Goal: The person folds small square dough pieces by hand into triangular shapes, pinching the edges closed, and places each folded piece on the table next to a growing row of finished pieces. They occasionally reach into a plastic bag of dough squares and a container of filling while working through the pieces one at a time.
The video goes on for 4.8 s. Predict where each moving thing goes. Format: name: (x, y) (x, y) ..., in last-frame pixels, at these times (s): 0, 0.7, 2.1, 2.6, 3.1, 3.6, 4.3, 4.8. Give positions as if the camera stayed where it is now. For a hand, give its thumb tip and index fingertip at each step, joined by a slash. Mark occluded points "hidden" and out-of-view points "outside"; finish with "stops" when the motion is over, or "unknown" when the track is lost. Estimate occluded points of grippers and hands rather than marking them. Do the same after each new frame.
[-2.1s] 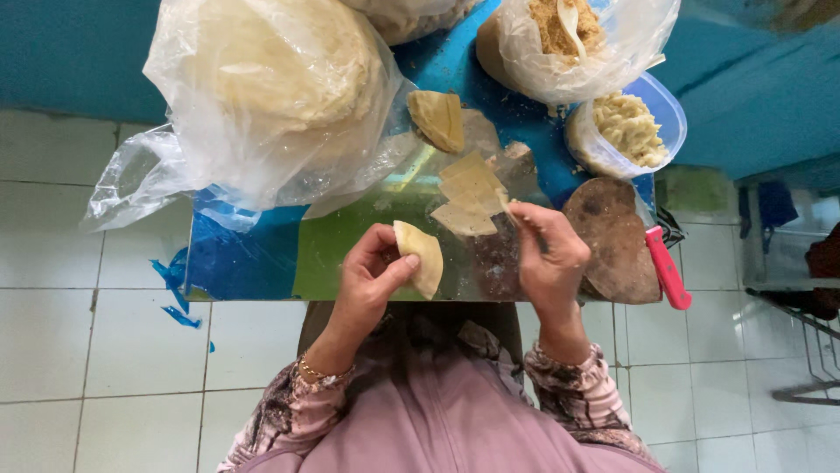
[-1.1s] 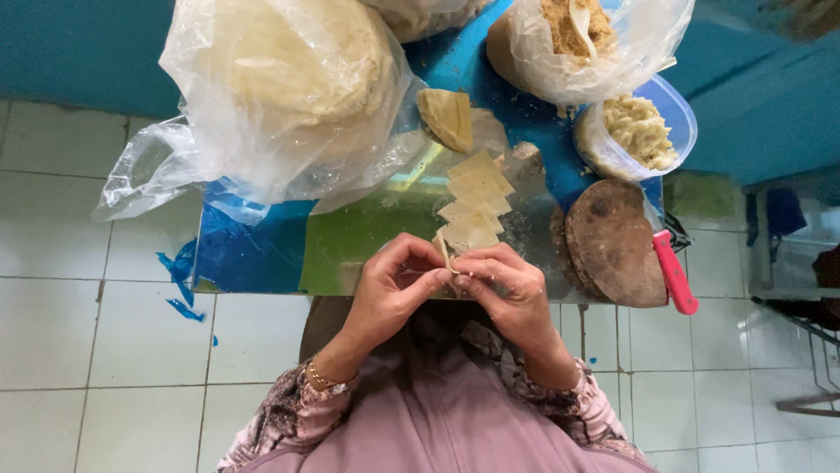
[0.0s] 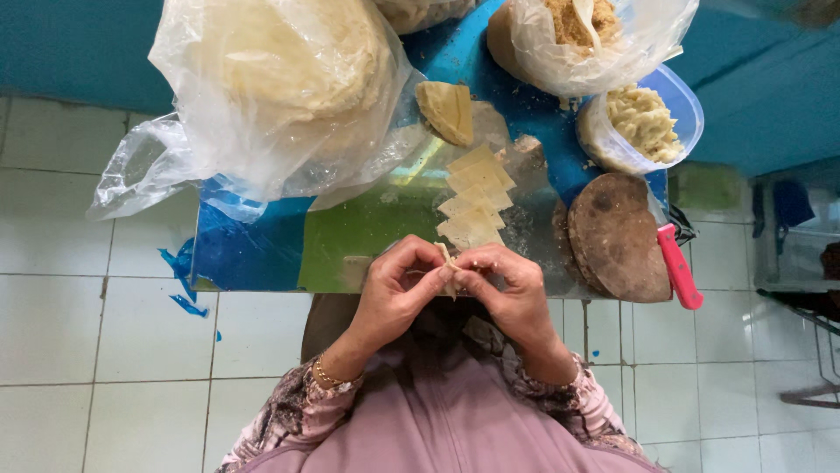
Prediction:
thin pale dough wrapper: (448, 267) (425, 260) (420, 266) (431, 276) (433, 280) (427, 292) (399, 281) (400, 282)
thin pale dough wrapper: hidden hidden hidden hidden hidden (469, 284) (458, 267) (457, 262)
thin pale dough wrapper: hidden (496, 246) (467, 235) (464, 245) stops
left hand: (444, 272)/(440, 269) (404, 260)/(404, 256) (412, 265)/(410, 260) (429, 273)/(425, 272) (431, 297)/(427, 294) (405, 288)/(404, 286) (379, 283)/(375, 281) (382, 284)/(377, 282)
right hand: (466, 275)/(463, 266) (520, 244)/(520, 231) (474, 260)/(468, 243) (451, 284)/(459, 265) (448, 303)/(448, 288) (489, 283)/(478, 274) (474, 284)/(464, 264) (478, 269)/(475, 257)

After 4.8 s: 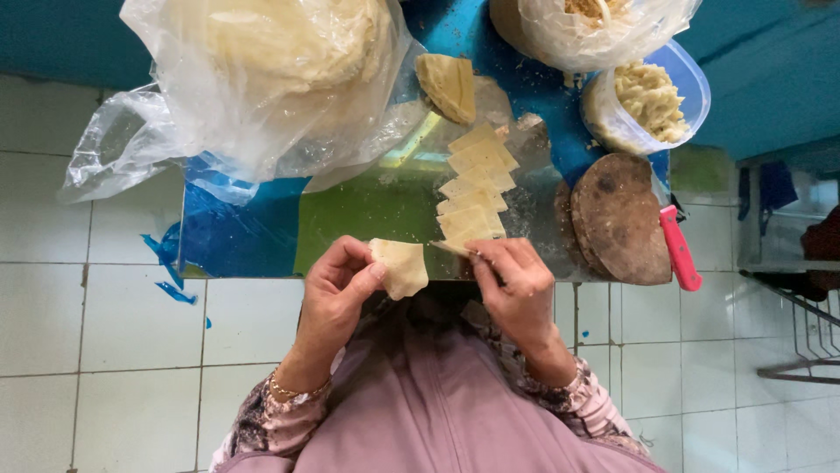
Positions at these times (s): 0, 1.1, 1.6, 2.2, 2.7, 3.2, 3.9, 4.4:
thin pale dough wrapper: (400, 267) (449, 279) (455, 284) (451, 267) stops
left hand: (379, 269)/(375, 267) (435, 293)/(421, 273) (435, 295)/(438, 273) (428, 281)/(431, 273) (423, 272)/(426, 259) (424, 274)/(426, 262) (440, 280)/(449, 261) (440, 279)/(446, 266)
right hand: (478, 253)/(476, 240) (469, 286)/(466, 270) (472, 277)/(475, 266) (478, 247)/(483, 236) (600, 158)/(615, 119) (585, 143)/(622, 115) (503, 255)/(474, 233) (511, 240)/(468, 220)

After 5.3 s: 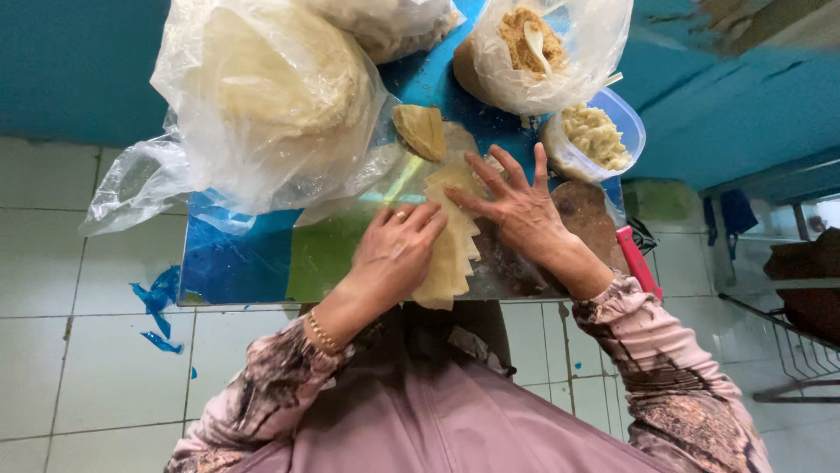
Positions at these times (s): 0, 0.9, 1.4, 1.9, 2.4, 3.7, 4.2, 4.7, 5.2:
left hand: (423, 243)/(438, 220) (413, 212)/(441, 193) (409, 216)/(437, 193) (412, 213)/(439, 195) (429, 209)/(438, 197) (426, 234)/(430, 221) (415, 285)/(414, 279) (419, 291)/(416, 279) (418, 293)/(417, 277)
right hand: (491, 211)/(448, 192) (474, 199)/(452, 196) (489, 205)/(460, 176) (488, 212)/(458, 180) (486, 185)/(461, 156) (486, 234)/(463, 207) (483, 280)/(462, 258) (565, 203)/(592, 164) (597, 197)/(601, 162)

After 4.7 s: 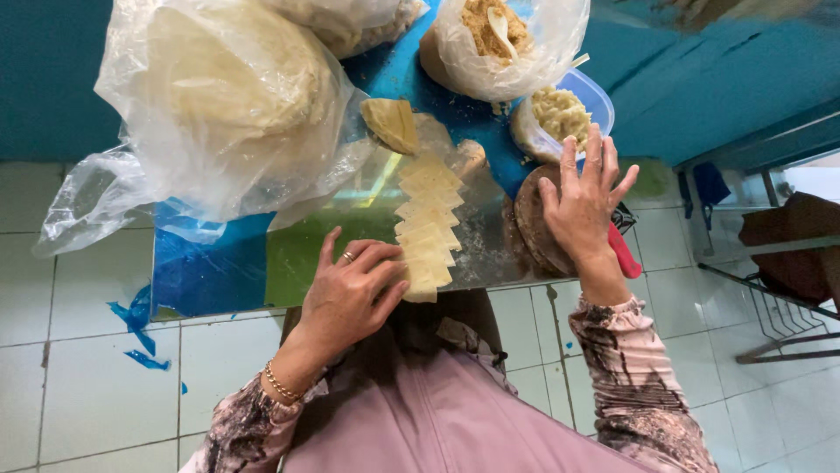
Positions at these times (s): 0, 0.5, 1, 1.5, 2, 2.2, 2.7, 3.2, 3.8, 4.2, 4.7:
white plastic spoon: (500, 29) (500, 29) (500, 29) (497, 22) (517, 22) (498, 45) (529, 43) (523, 31) (532, 46) (446, 254) (426, 279)
left hand: (402, 285)/(398, 274) (402, 287)/(399, 272) (402, 291)/(401, 273) (400, 292)/(401, 278) (402, 299)/(403, 283) (401, 298)/(401, 284) (395, 287)/(397, 276) (391, 286)/(394, 273) (394, 287)/(397, 274) (384, 308)/(391, 271) (403, 293)/(397, 253)
right hand: (542, 186)/(565, 146) (572, 179)/(574, 144) (579, 185)/(568, 154) (501, 35)/(518, 32) (536, 23)/(525, 19) (521, 30)/(509, 27) (570, 49)/(556, 42) (556, 33)/(542, 33) (573, 47)/(562, 47) (486, 237)/(473, 236) (462, 308)/(447, 290)

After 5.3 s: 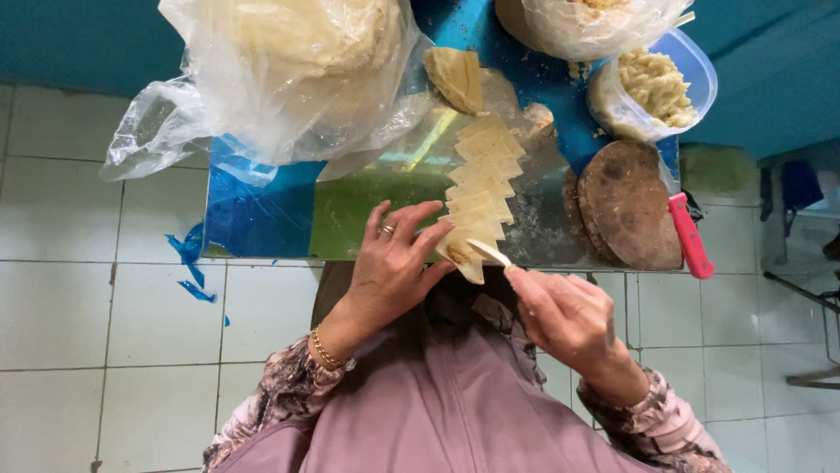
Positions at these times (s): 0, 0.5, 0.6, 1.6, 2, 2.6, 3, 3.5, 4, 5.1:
white plastic spoon: (488, 251) outside stops
thin pale dough wrapper: (463, 259) (462, 258) (462, 258) (453, 254) (454, 255) (460, 251) (464, 251) (462, 252) (470, 250) (481, 244)
left hand: (448, 266)/(446, 224) (448, 267)/(446, 228) (449, 268)/(446, 228) (433, 242)/(428, 237) (435, 242)/(430, 239) (437, 263)/(447, 257) (455, 253)/(448, 244) (450, 246)/(449, 245) (447, 248)/(450, 247) (460, 231)/(457, 227)
right hand: (528, 280)/(516, 264) (593, 2)/outside (576, 43)/(599, 22) (465, 255)/(471, 252) (453, 271)/(462, 256) (460, 263)/(466, 254) (459, 260)/(468, 252) (463, 255)/(470, 249) (469, 248)/(476, 241) (478, 238)/(483, 233)

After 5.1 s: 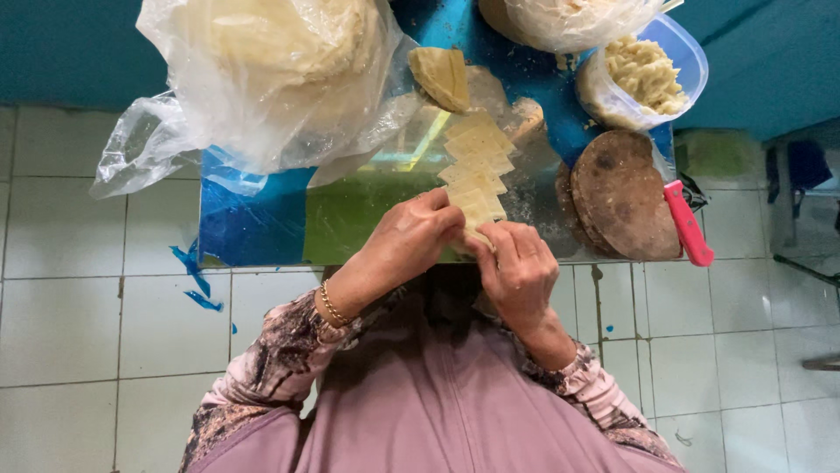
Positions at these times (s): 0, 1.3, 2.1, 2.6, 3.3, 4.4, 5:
white plastic spoon: hidden outside outside outside outside outside (486, 229)
thin pale dough wrapper: (475, 240) (485, 221) hidden hidden hidden hidden hidden
left hand: (456, 229)/(452, 225) (454, 243)/(446, 235) (452, 246)/(445, 243) (454, 251)/(454, 246) (472, 256)/(475, 250) (473, 255)/(470, 251) (445, 239)/(457, 222)
right hand: (474, 235)/(478, 229) (484, 229)/(487, 217) outside outside outside outside (509, 227)/(506, 220)

